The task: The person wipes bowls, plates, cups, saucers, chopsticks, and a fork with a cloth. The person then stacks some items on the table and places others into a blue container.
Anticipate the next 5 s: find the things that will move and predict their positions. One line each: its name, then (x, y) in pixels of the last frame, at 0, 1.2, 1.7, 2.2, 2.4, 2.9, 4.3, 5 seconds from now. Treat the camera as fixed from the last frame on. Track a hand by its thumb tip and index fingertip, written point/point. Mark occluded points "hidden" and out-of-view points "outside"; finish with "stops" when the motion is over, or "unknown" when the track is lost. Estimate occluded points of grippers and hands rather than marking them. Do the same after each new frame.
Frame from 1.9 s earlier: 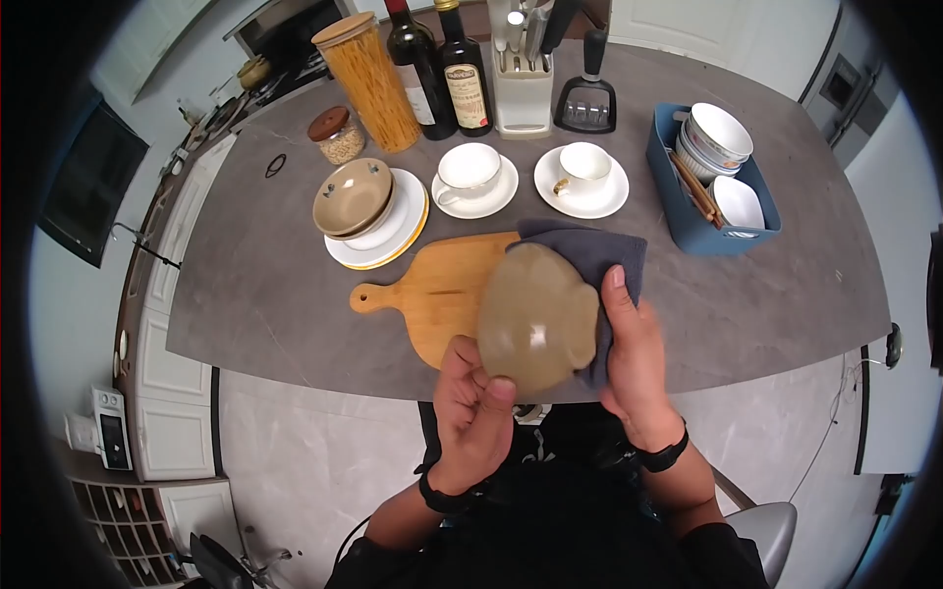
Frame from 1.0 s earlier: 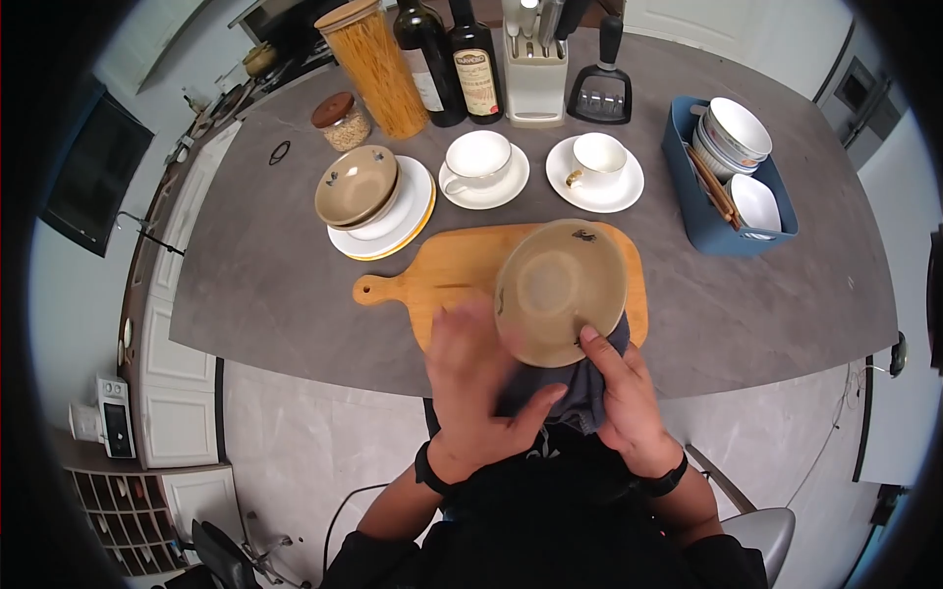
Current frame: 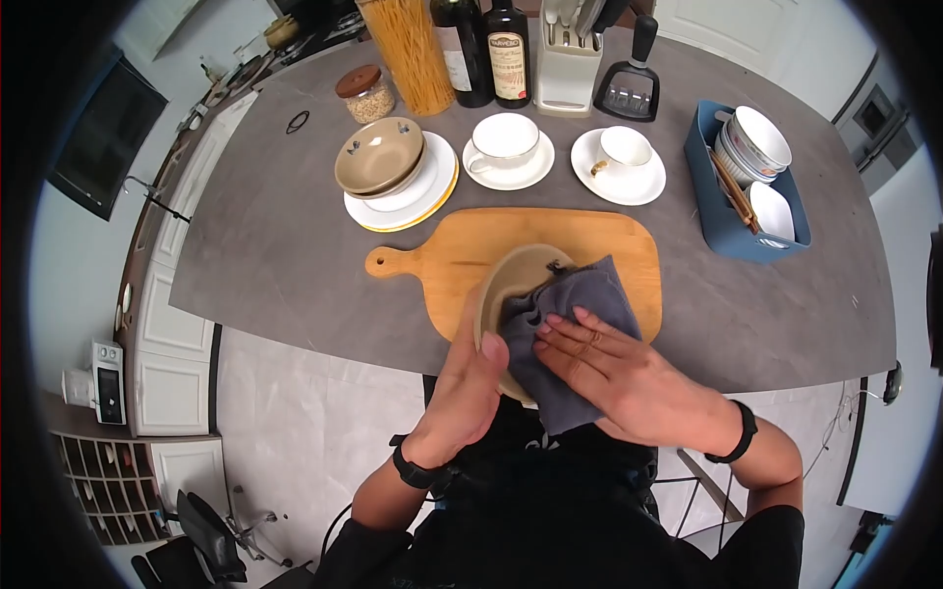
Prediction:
dark gray cloth: (572, 336) (542, 356) (605, 335) (687, 347) (700, 346) (724, 342) (546, 335) (626, 342)
tan ceramic bowl: (519, 306) (578, 418) (572, 379) (554, 255) (604, 249) (626, 253) (639, 277) (639, 277)
left hand: (479, 327)/(505, 289) (493, 372)/(572, 331) (574, 414)/(561, 310) (490, 250)/(542, 256) (566, 230)/(589, 244) (604, 247)/(607, 232) (519, 324)/(522, 274) (595, 323)/(600, 251)
right hand: (595, 392)/(552, 346) (565, 389)/(541, 297) (594, 343)/(622, 332) (747, 314)/(684, 291) (792, 330)/(722, 294) (757, 349)/(739, 318) (687, 287)/(706, 258) (728, 392)/(682, 279)

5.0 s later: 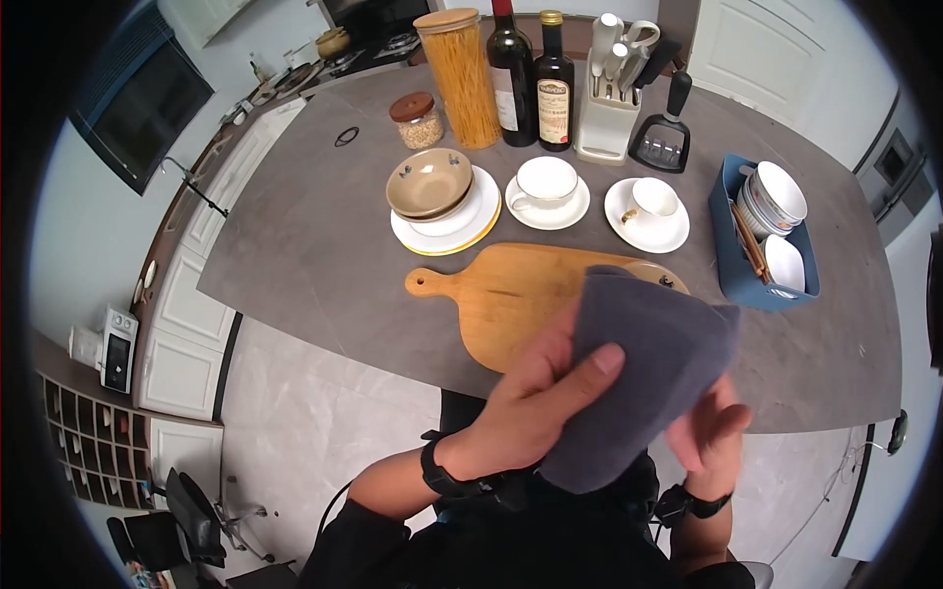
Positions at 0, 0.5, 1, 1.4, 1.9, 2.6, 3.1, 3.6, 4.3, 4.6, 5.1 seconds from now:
dark gray cloth: (641, 368) (692, 355) (725, 361) (575, 333) (623, 287) (589, 414) (571, 461) (550, 366) (567, 395) (589, 360) (591, 398)
tan ceramic bowl: (429, 181) (433, 176) (432, 173) (477, 234) (578, 382) (552, 307) (535, 379) (491, 397) (499, 359) (528, 404) (562, 457)
left hand: (618, 349)/(626, 291) (433, 207)/(441, 191) (409, 199)/(412, 189) (570, 384)/(571, 330) (542, 455)/(523, 420) (545, 389)/(565, 366) (514, 459)/(507, 323) (445, 374)/(508, 329) (555, 479)/(472, 307) (476, 444)/(521, 350) (550, 505)/(566, 378)
right hand: (725, 418)/(694, 321) (757, 357)/(716, 323) (782, 375)/(750, 338) (562, 382)/(586, 294) (623, 309)/(582, 277) (598, 367)/(560, 352) (587, 403)/(555, 385) (573, 412)/(531, 364) (583, 394)/(547, 343) (567, 436)/(563, 327) (610, 413)/(608, 371)

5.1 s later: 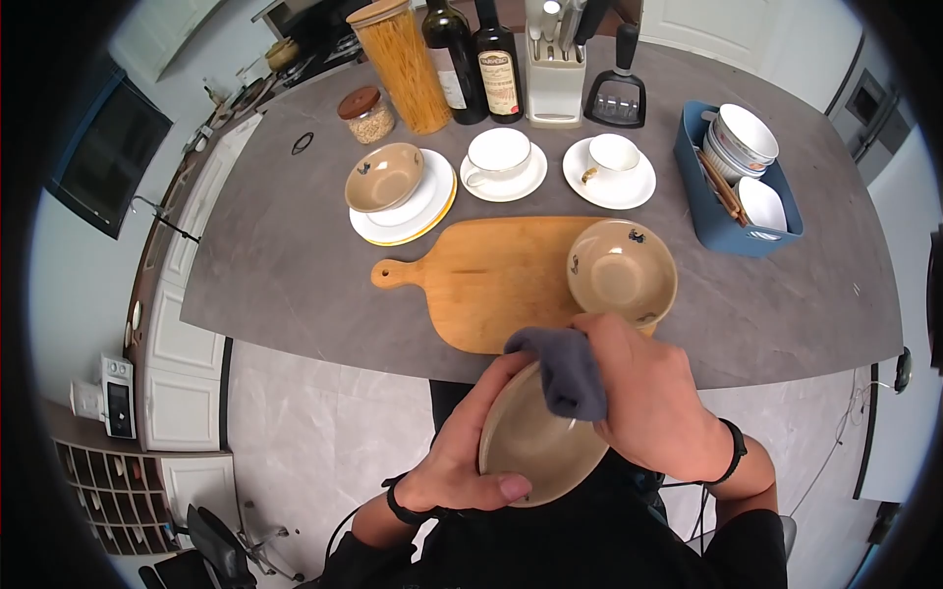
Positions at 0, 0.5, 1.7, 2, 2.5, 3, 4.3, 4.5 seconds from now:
dark gray cloth: (563, 368) (650, 416) (676, 392) (661, 394) (608, 427) (630, 422) (575, 378) (554, 414)
tan ceramic bowl: (542, 434) (567, 257) (621, 266) stops
tan ceramic bowl: (385, 177) (385, 177) (385, 177) (385, 177) (385, 177) (385, 175) (485, 385) (476, 351)
left hand: (529, 489)/(535, 350) (504, 242)/(542, 241) (605, 313)/(597, 283) (612, 381)/(599, 360) (580, 380)/(577, 324) (384, 210)/(387, 195) (462, 456)/(455, 418) (495, 421)/(494, 407)
right hand: (587, 382)/(577, 336) (688, 401)/(654, 373) (734, 380)/(687, 352) (719, 395)/(662, 359) (655, 425)/(617, 376) (688, 410)/(643, 378) (577, 394)/(538, 321) (540, 414)/(502, 384)

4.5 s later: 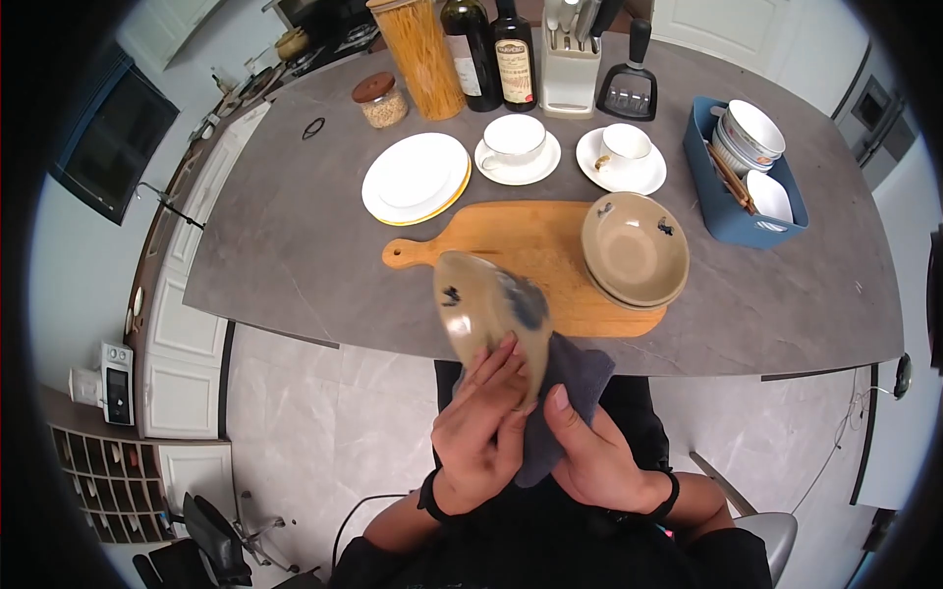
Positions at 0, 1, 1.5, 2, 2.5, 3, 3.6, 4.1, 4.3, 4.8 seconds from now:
dark gray cloth: (572, 389) (587, 390) (498, 393) (562, 359) (514, 402) (580, 414) (633, 435) (640, 417) (630, 416) (619, 422)
tan ceramic bowl: (494, 324) (435, 346) (448, 354) (464, 383) (523, 457) (495, 408) (641, 225) (643, 243) stops
left hand: (513, 396)/(511, 381) (364, 392)/(411, 327) (461, 428)/(430, 319) (538, 457)/(457, 321) (505, 495)/(511, 380) (504, 490)/(451, 342) (607, 223)/(615, 201) (604, 232)/(602, 188) (605, 234)/(606, 193) (398, 175)/(368, 168)
right hand: (560, 387)/(518, 359) (606, 383)/(563, 360) (524, 451)/(475, 405) (601, 329)/(554, 305) (555, 397)/(519, 340) (560, 407)/(565, 383) (653, 435)/(620, 416) (659, 411)/(628, 400) (646, 415)/(618, 399) (640, 413)/(611, 410)

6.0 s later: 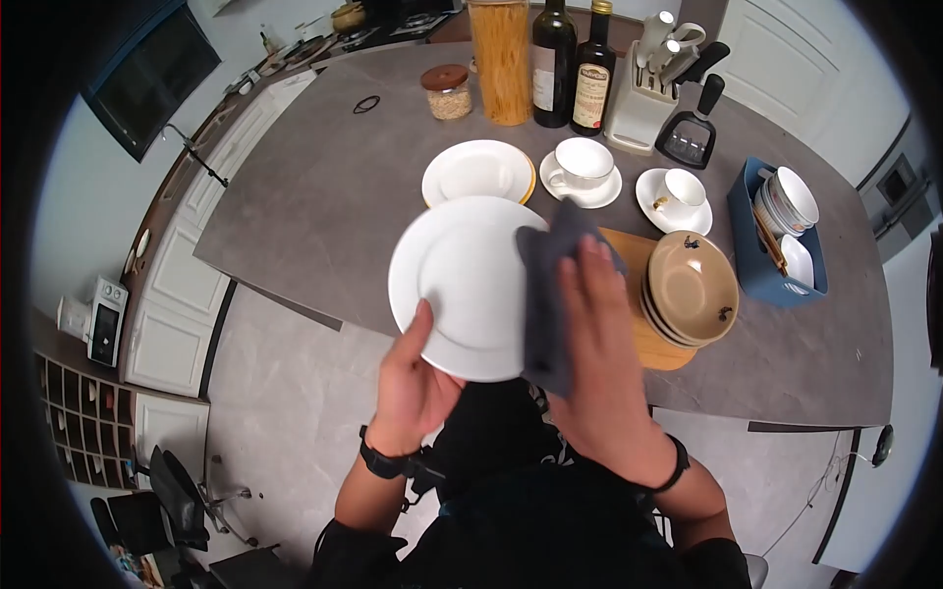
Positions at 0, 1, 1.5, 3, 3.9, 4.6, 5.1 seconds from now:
dark gray cloth: (554, 294) (520, 331) (489, 305) (556, 439) (608, 446) (606, 429) (633, 408)
white plate: (474, 287) (482, 330) (521, 370) (569, 267) stops
white plate: (477, 174) (477, 174) (477, 174) (477, 174) (477, 174) (472, 178) (439, 197)
left hand: (421, 304)/(457, 278) (359, 367)/(432, 313) (422, 380)/(455, 340) (499, 258)/(525, 260) (443, 180)/(416, 178) (434, 179)/(410, 182) (390, 217)/(397, 197)
right hand: (550, 358)/(571, 261) (500, 422)/(490, 325) (472, 383)/(444, 303) (566, 445)/(546, 440) (637, 419)/(604, 414) (633, 445)/(633, 422) (651, 423)/(636, 391)

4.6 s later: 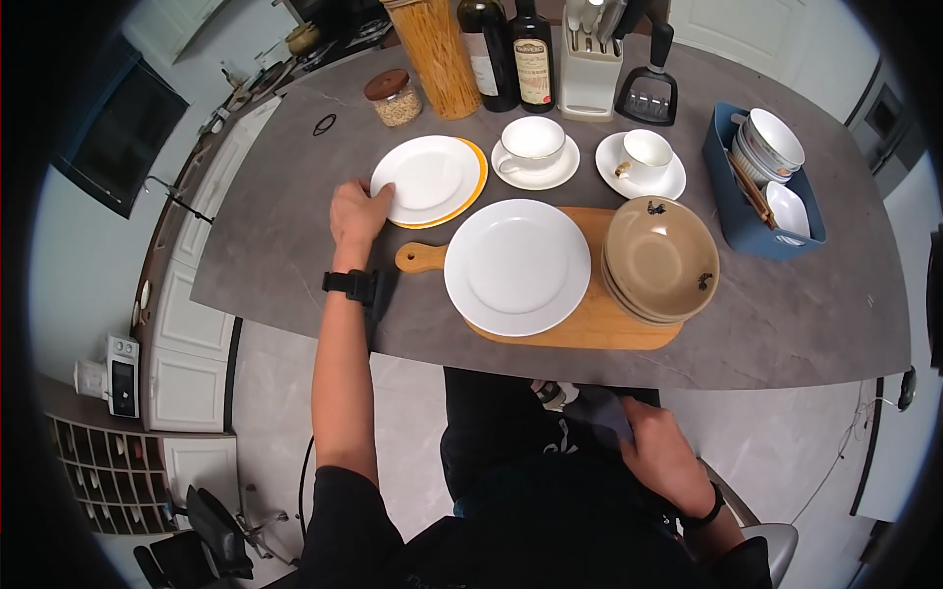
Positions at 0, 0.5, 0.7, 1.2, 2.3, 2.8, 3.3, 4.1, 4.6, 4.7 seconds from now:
dark gray cloth: (592, 418) (602, 401) (618, 323) (464, 386) (546, 339) (538, 440) (586, 434) (595, 421) (566, 422) (570, 419)
white plate: (426, 180) (378, 211) (439, 323) (466, 351) (446, 369) (455, 277) (521, 253) (515, 263) stops
left hand: (389, 188)/(368, 195) (336, 240)/(344, 218) (383, 342)/(407, 307) (342, 387)/(437, 343) (347, 401)/(399, 347) (361, 262)/(406, 246) (479, 256)/(476, 239) (548, 390)/(530, 346) (531, 434)/(528, 412) (528, 428)/(526, 410)
right hand: (623, 432)/(620, 408) (622, 416)/(605, 381) (588, 377)/(603, 316) (461, 484)/(446, 390) (519, 370)/(525, 323) (577, 431)/(542, 425) (628, 420)/(595, 402) (616, 424)/(590, 389) (585, 460)/(570, 432) (585, 458)/(575, 435)

